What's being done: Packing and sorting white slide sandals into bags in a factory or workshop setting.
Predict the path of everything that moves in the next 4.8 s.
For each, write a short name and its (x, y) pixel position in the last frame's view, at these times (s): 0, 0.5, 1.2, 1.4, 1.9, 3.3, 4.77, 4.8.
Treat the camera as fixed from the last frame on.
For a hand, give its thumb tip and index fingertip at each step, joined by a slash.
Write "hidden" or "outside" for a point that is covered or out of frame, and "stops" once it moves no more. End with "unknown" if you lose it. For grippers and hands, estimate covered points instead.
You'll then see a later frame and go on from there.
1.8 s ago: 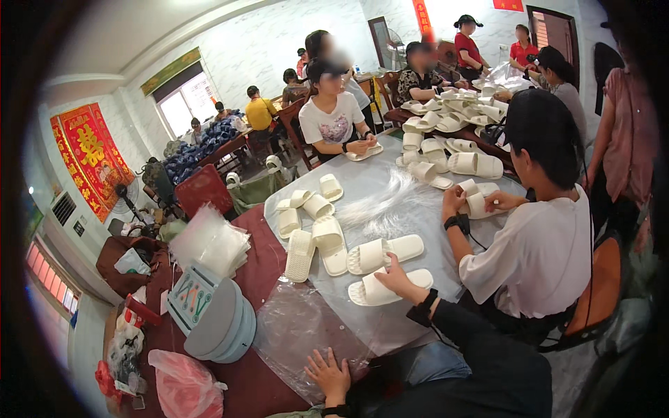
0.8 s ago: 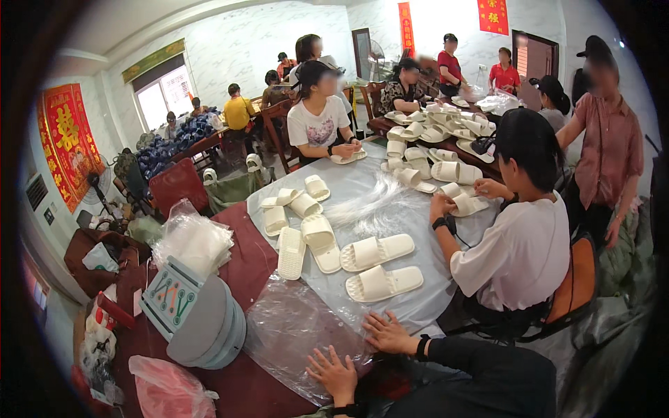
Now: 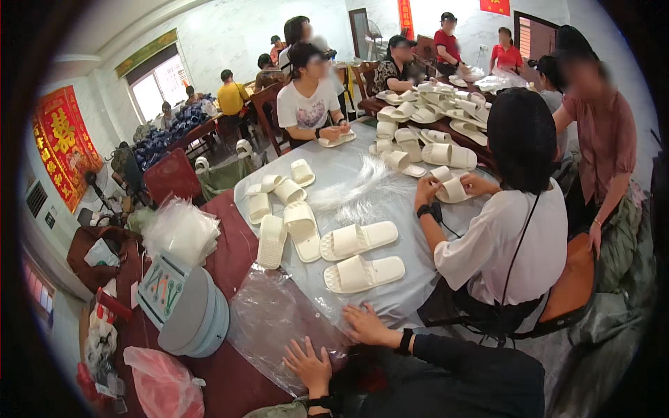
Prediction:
pair of white slide sandals: (362, 257) (362, 255) (363, 271) (371, 312) (369, 343) (298, 319) stops
left hand: (323, 350)/(306, 340) (324, 348)/(307, 337) (315, 348)/(313, 339) (332, 356)/(325, 345) (326, 356)/(309, 338) (327, 355)/(312, 350) stops
right hand: (347, 327)/(345, 312) (354, 267)/(363, 249) (374, 267)/(370, 262) (383, 295)/(377, 299) (378, 323)/(369, 326) (346, 301)/(332, 291) (380, 224)/(378, 214) (381, 223)/(379, 212)

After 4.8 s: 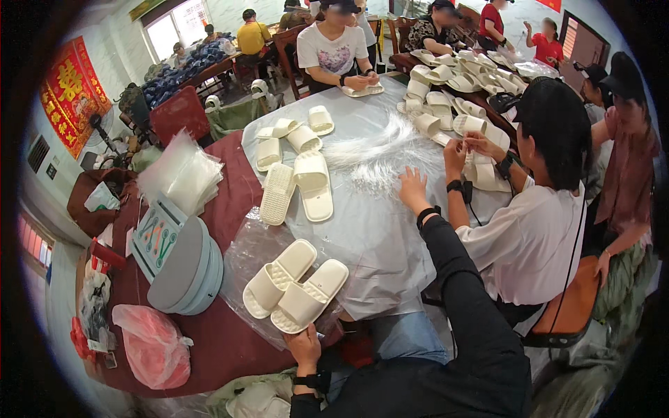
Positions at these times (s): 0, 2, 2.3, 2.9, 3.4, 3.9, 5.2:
pair of white slide sandals: (295, 286) (295, 286) (295, 286) (295, 286) (315, 279) (315, 283) (358, 328)
left hand: (311, 325)/(306, 320) (331, 322)/(316, 308) (331, 320)/(317, 307) (325, 326)/(312, 317) (324, 329)/(310, 314) (330, 332)/(306, 308) (324, 327)/(316, 315)
right hand: (400, 189)/(399, 177) (485, 411)/(485, 414) unknown

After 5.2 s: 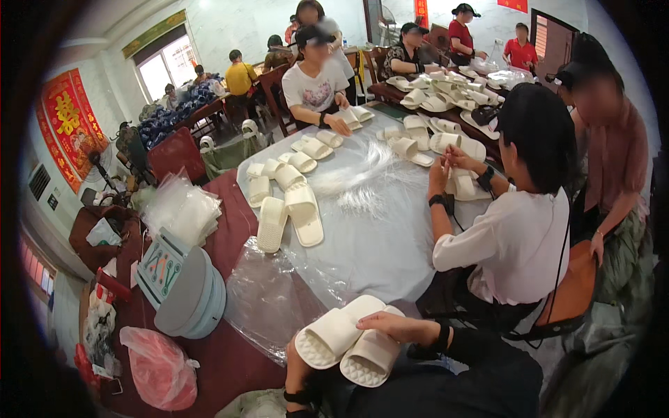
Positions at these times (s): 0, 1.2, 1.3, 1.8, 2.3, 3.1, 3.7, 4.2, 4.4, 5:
pair of white slide sandals: (353, 338) (362, 319) (365, 311) (346, 305) (344, 301) (322, 300) (301, 299) (296, 297) (297, 296) (287, 297)
clear plastic bag: (280, 301) (272, 302) (275, 302) (284, 302) (299, 296) (313, 298) (305, 304) (299, 300) (302, 299) (298, 305)
left hand: (324, 343)/(315, 332) (307, 326)/(302, 315) (313, 327)/(307, 313) (334, 329)/(329, 309) (351, 336)/(354, 317) (307, 333)/(302, 322) (322, 336)/(318, 325) (320, 337)/(317, 326) (322, 336)/(318, 325) (311, 336)/(313, 333)
right hand: (360, 325)/(353, 333) (364, 306)/(355, 314) (363, 303)/(355, 310) (348, 302)/(331, 299) (348, 318)/(341, 300) (319, 312)/(316, 293) (326, 321)/(315, 309) (323, 332)/(313, 321) (325, 332)/(312, 322) (331, 314)/(322, 303)

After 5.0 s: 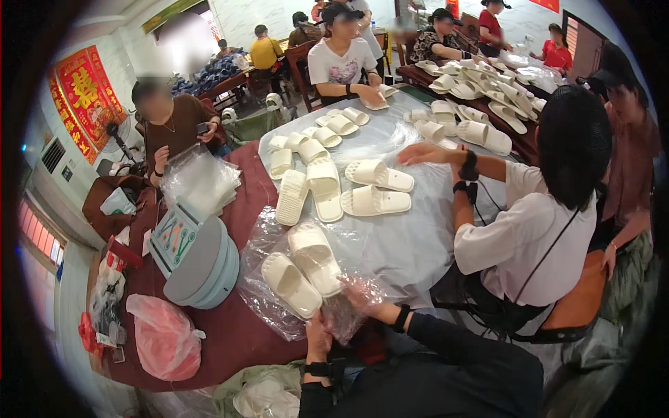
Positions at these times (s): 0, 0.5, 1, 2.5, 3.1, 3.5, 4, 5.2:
pair of white slide sandals: (303, 272) (301, 274) (301, 273) (203, 400) outside (259, 405) (258, 405) hidden
clear plastic bag: (314, 280) (309, 280) (315, 279) (231, 406) outside (275, 406) (270, 408) hidden
green woven sack: (261, 395) (261, 395) (261, 395) (261, 395) outside outside (270, 413) (277, 403)
left hand: (323, 313)/(325, 310) (332, 315)/(329, 305) (324, 314)/(327, 306) outside/(203, 414) outside outside/(259, 416) outside/(242, 417) (223, 407)/(231, 405)
right hand: (345, 293)/(338, 280) (354, 310)/(345, 300) (378, 294)/(382, 275) (325, 321)/(316, 312) (283, 357)/(282, 352) (275, 361)/(280, 357) (272, 366)/(273, 363) (282, 400)/(282, 394)

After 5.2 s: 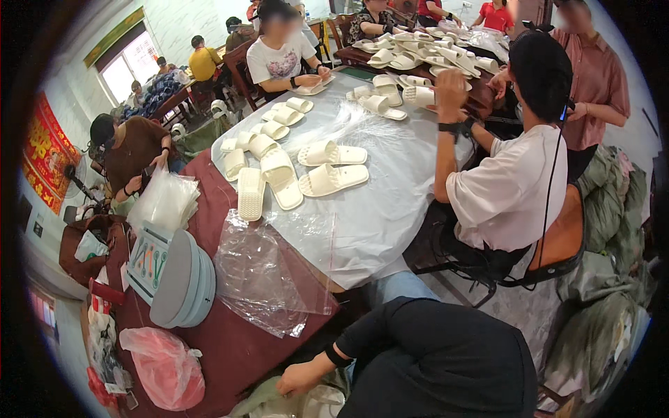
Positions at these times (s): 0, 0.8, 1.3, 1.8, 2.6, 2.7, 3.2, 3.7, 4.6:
green woven sack: (287, 401) (292, 398) (296, 393) (300, 386) (299, 383) (298, 385) (286, 414) outside (289, 411)
left hand: outside outside outside outside (302, 410)/(280, 389) (299, 412)/(275, 392) (356, 404)/(345, 397) outside/(349, 413) outside
right hand: (293, 399)/(291, 393) (285, 389)/(284, 383) (284, 378)/(272, 367) (311, 362)/(307, 356) (313, 365)/(304, 360) (314, 365)/(304, 361) (321, 356)/(309, 353) (318, 353)/(310, 351) (312, 342)/(308, 342)

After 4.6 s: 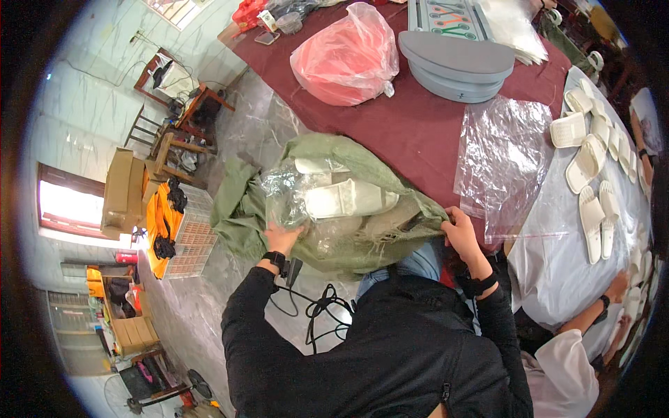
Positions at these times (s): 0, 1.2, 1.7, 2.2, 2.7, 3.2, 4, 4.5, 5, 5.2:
clear plastic bag: (505, 167) (505, 167) (505, 167) (505, 167) (505, 167) (505, 167) (505, 167) (498, 160) (486, 154) (484, 156)
green woven sack: (350, 206) (349, 206) (345, 209) (338, 203) (341, 202) (345, 202) (346, 194) (345, 192) (340, 182) (340, 182)
left hand: (294, 227)/(276, 224) (279, 213)/(279, 206) (272, 201)/(268, 195) (246, 158)/(246, 161) (261, 165)/(256, 166) (339, 222)/(343, 193) (372, 259)/(377, 233) (379, 264)/(375, 253) (477, 212)/(484, 201) (474, 219)/(487, 204)
right hand: (442, 222)/(439, 217) (456, 213)/(458, 221) (456, 216)/(458, 226) (453, 216)/(455, 226) (442, 203)/(443, 214) (438, 209)/(438, 218) (427, 211)/(429, 219) (516, 199)/(519, 188) (482, 207)/(490, 195) (551, 209)/(556, 203)

